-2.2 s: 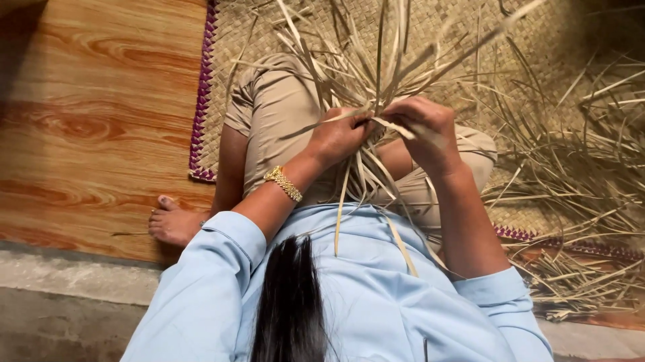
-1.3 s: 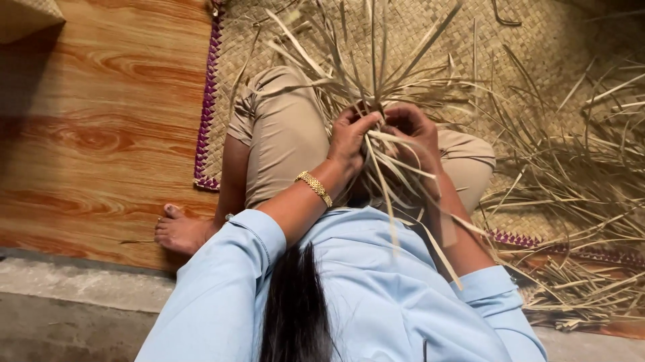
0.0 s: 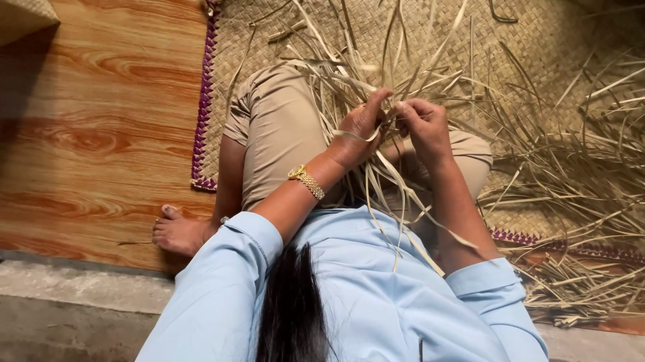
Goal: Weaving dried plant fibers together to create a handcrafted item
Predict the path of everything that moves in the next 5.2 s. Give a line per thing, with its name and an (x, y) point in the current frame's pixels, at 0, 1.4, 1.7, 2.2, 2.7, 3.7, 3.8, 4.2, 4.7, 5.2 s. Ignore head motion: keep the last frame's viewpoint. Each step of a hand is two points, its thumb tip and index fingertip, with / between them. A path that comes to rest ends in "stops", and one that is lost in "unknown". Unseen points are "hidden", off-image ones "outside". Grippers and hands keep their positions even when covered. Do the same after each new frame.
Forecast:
left hand: (384, 125)/(392, 92) (382, 130)/(395, 100) (397, 119)/(384, 109) (348, 92)/(355, 67) (379, 104)/(360, 103) (376, 117)/(375, 114) (377, 115)/(375, 115) (374, 120)/(373, 114) (378, 115)/(376, 110) (382, 103)/(386, 103)
right hand: (401, 103)/(397, 113) (404, 115)/(404, 111) (383, 137)/(380, 132) (425, 110)/(426, 99) (391, 132)/(387, 124) (410, 107)/(389, 126) (371, 137)/(385, 136) (382, 141)/(381, 138) (351, 159)/(367, 156) (365, 132)/(377, 147)

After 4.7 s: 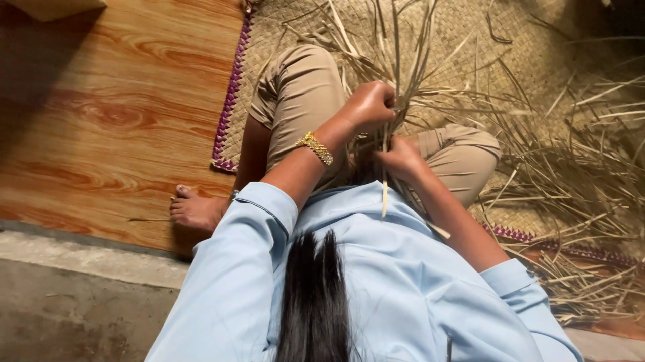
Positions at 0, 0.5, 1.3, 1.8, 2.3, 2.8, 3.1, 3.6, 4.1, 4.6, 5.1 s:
partly woven bundle of dried plant strips: (396, 111) (404, 105) (431, 64) (483, 53) (430, 114) (391, 134) (387, 119) (397, 122) (399, 129) stops
left hand: (392, 116)/(390, 111) (397, 104)/(400, 105) (413, 67)/(417, 66) (456, 71)/(440, 17) (429, 82)/(414, 88) (326, 154)/(340, 148) (401, 170)/(434, 150) (398, 117)/(388, 118) (401, 129)/(389, 132) (403, 134)/(386, 146) (395, 143)/(389, 147)
right hand: (362, 157)/(377, 156) (380, 129)/(390, 145) (391, 124)/(423, 112) (448, 114)/(461, 120) (385, 158)/(397, 179) (382, 184)/(392, 186) (382, 182)/(388, 181) (365, 179)/(380, 177) (409, 153)/(409, 147) (403, 151)/(411, 112) (403, 138)/(408, 122)

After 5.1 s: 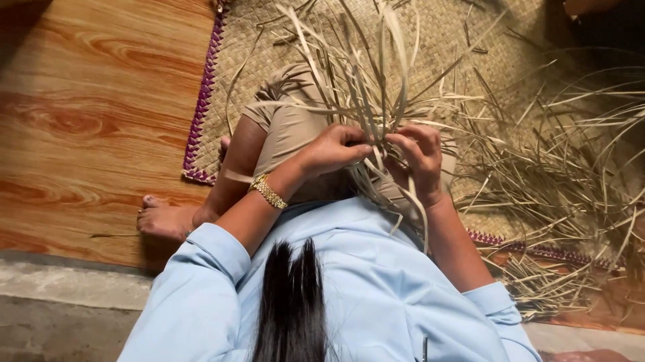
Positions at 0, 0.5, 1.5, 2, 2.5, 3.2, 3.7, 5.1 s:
left hand: (372, 155)/(366, 158) (366, 155)/(365, 154) (366, 157)/(363, 157) (368, 156)/(369, 160) (371, 157)/(365, 156) (368, 158)/(370, 154) (369, 144)/(372, 138) (368, 155)/(369, 150)
right hand: (379, 150)/(385, 135) (382, 152)/(382, 146) (371, 159)/(374, 152) (368, 168)/(370, 165) (370, 171)/(368, 167) (379, 152)/(383, 148) (385, 143)/(382, 138) (377, 142)/(372, 137)

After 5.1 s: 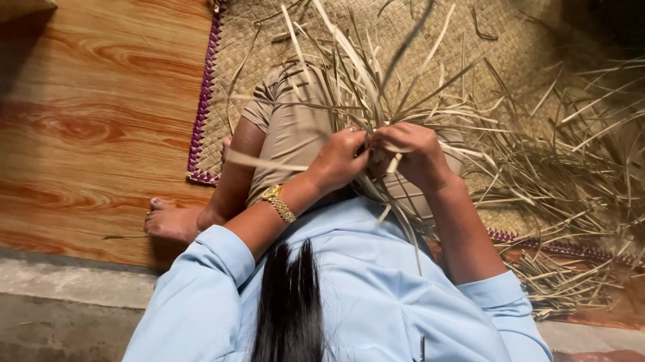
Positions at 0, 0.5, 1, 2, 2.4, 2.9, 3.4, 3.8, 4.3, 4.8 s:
partly woven bundle of dried plant strips: (371, 143) (371, 135) (374, 148) (379, 136) (379, 138) (380, 143) (384, 149) (373, 150) (382, 140) (381, 135)
left hand: (371, 153)/(371, 149) (367, 148)/(373, 144) (367, 156)/(365, 158) (375, 135)/(360, 147) (379, 139)/(367, 152) (386, 154)/(378, 156) (380, 153)/(374, 155) (369, 165)/(364, 159) (369, 148)/(372, 142) (384, 146)/(371, 146)
right hand: (377, 141)/(372, 136) (379, 137)/(375, 133) (389, 170)/(391, 166) (402, 132)/(397, 130) (386, 158)/(382, 149) (386, 128)/(392, 126) (316, 222)/(313, 215) (334, 211)/(321, 214) (388, 143)/(390, 113) (388, 134)/(393, 124)

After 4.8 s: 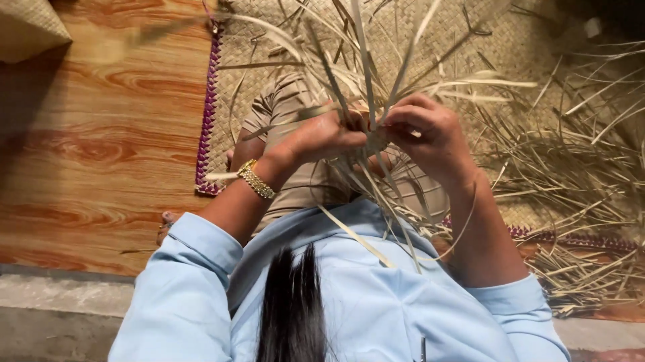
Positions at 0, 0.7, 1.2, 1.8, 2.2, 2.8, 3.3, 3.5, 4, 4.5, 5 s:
partly woven bundle of dried plant strips: (375, 133) (372, 139) (373, 138) (375, 139) (376, 140) (376, 141) (375, 141) (376, 142) (373, 143) (377, 143) (376, 148)
left hand: (379, 143)/(367, 144) (377, 145)/(371, 140) (372, 148)/(370, 138) (377, 145)/(371, 136) (376, 141)/(369, 139) (378, 143)/(368, 144) (375, 143)/(372, 148) (378, 143)/(369, 151) (369, 140)/(356, 103) (356, 137)/(360, 139) (363, 129)/(358, 144)
right hand: (381, 130)/(384, 120) (377, 141)/(378, 125) (376, 136)/(385, 125) (381, 141)/(385, 128) (387, 126)/(384, 126) (392, 116)/(403, 111) (385, 138)/(380, 102) (384, 142)/(379, 98) (380, 148)/(369, 104) (382, 147)/(375, 134) (378, 156)/(381, 138)

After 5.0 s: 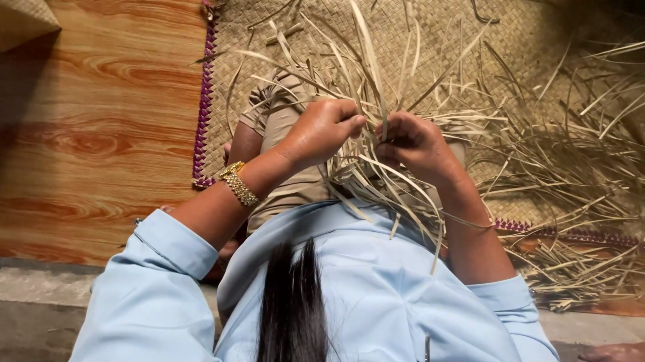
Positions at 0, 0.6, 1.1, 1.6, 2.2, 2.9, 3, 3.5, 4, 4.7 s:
left hand: (362, 121)/(357, 137) (315, 141)/(320, 139) (321, 141)/(315, 132) (379, 149)/(365, 157) (378, 140)/(377, 140) (385, 134)/(376, 145) (383, 131)/(376, 144) (375, 142)/(373, 142) (387, 146)/(382, 141) (373, 131)/(363, 138)
right hand: (377, 148)/(380, 130) (374, 152)/(373, 143) (371, 150)/(376, 148) (387, 144)/(386, 141) (404, 137)/(416, 124) (386, 147)/(380, 147) (389, 150)/(382, 150) (388, 142)/(383, 141) (388, 129)/(390, 124) (389, 134)/(389, 121)

